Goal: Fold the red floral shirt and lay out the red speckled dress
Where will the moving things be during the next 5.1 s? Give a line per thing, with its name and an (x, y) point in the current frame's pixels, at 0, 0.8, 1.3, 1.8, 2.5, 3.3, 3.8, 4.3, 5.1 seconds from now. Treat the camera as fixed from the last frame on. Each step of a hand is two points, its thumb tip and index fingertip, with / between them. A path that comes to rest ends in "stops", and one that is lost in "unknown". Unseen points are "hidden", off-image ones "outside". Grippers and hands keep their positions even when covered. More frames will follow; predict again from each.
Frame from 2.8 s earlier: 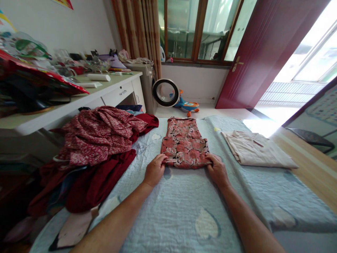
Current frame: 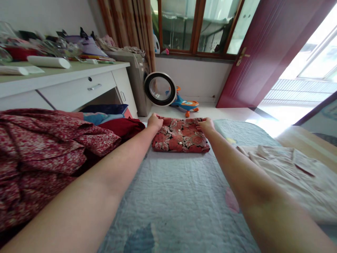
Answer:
red floral shirt: (181, 135) (179, 137) (180, 137) (181, 136) (193, 176) outside outside outside outside
left hand: (164, 121)/(161, 116) (176, 133)/(174, 126) (169, 132)/(168, 130) (173, 131)/(171, 130) (171, 170)/(172, 154) outside/(110, 230) outside/(186, 252) outside/(186, 250) (181, 229)/(187, 215)
right hand: (197, 123)/(198, 120) (181, 132)/(182, 128) (192, 132)/(194, 131) (192, 131)/(193, 130) (215, 165)/(216, 155) outside/(242, 220) outside/(186, 220) (216, 213)/(224, 189) (232, 252)/(229, 243)

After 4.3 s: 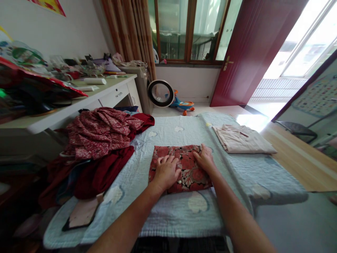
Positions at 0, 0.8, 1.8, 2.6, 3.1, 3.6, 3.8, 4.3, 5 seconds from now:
left hand: (179, 168)/(180, 160) (177, 154)/(180, 150) (179, 152)/(184, 152) (180, 152)/(184, 151) (176, 149)/(178, 145) (165, 147)/(166, 145) (164, 148)/(164, 144) (178, 164)/(178, 154) (148, 171)/(151, 167)
right hand: (194, 152)/(200, 144) (196, 156)/(196, 154) (197, 148)/(196, 148) (193, 146)/(191, 147) (194, 146)/(195, 150) unknown

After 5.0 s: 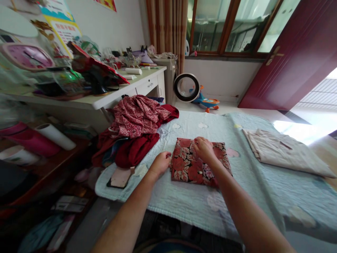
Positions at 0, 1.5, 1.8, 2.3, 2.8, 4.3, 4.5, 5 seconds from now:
left hand: (170, 159)/(173, 156) (191, 156)/(192, 148) (194, 160)/(193, 147) (196, 151)/(197, 143) (197, 152)/(197, 144) (202, 168)/(195, 151) (203, 171)/(194, 153) (193, 160)/(191, 151)
right hand: (194, 145)/(193, 141) (194, 146)/(191, 143) (198, 150)/(199, 144) (204, 149)/(204, 142) (201, 150)/(204, 144) (203, 152)/(199, 145) (196, 154)/(194, 148) (208, 149)/(211, 144)

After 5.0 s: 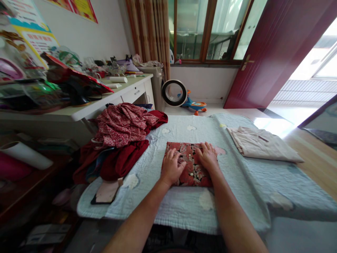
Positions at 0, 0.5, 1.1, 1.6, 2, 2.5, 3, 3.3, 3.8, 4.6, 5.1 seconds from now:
red floral shirt: (190, 164) (191, 164) (191, 163) (193, 155) (200, 129) (194, 155) (192, 157) stops
left hand: (183, 162)/(181, 154) (173, 150)/(170, 144) (177, 149)/(177, 146) (178, 141)/(178, 135) (183, 126)/(180, 122) (170, 162)/(175, 160) (189, 179)/(198, 174) (198, 184)/(202, 181) (192, 172)/(195, 166) (184, 162)/(187, 158) (185, 164)/(187, 163)
right hand: (197, 149)/(200, 144) (205, 152)/(209, 149) (205, 154)/(205, 151) (212, 148)/(209, 144) (217, 132)/(216, 125) (216, 167)/(214, 163) (216, 171)/(210, 168) (212, 176)/(206, 176) (205, 168)/(201, 166) (201, 152)/(196, 153) (205, 163)/(204, 161)

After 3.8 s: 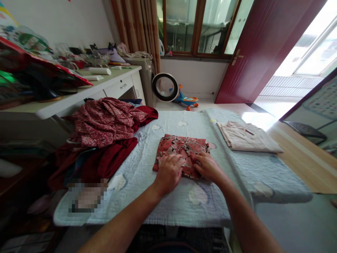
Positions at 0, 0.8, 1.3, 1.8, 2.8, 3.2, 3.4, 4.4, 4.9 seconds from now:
left hand: (181, 169)/(185, 163) (174, 159)/(177, 155) (175, 161)/(177, 159) (174, 158)/(177, 156) (187, 173)/(190, 162) (187, 173)/(190, 163) (187, 174)/(190, 163) (170, 152)/(168, 144) (166, 155)/(163, 151)
right hand: (195, 164)/(191, 162) (191, 148)/(186, 149) (195, 159)/(194, 157) (187, 165)/(182, 160) (192, 161)/(187, 154) (187, 156)/(182, 148) (183, 155)/(178, 149) (194, 144)/(194, 138) (201, 154)/(206, 155)

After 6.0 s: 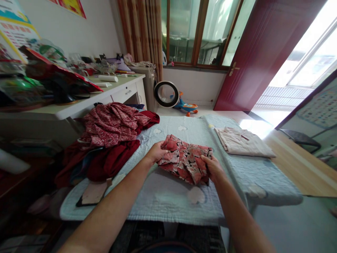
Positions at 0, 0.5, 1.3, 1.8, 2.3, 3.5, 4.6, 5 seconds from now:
red floral shirt: (185, 159) (181, 169) (180, 169) (177, 171) (179, 172) (176, 163) (182, 162) (180, 167)
left hand: (172, 153)/(172, 144) (163, 153)/(166, 147) (158, 174)/(160, 172) (172, 178)/(171, 172) (187, 188)/(187, 185) (161, 174)/(161, 169) (164, 156)/(163, 150) (156, 166)/(153, 164)
right hand: (200, 156)/(201, 154) (196, 175)/(199, 172) (183, 150)/(181, 146) (170, 152)/(164, 146) (172, 149)/(169, 149) (187, 146)/(186, 146) (199, 158)/(196, 153) (204, 171)/(205, 166)

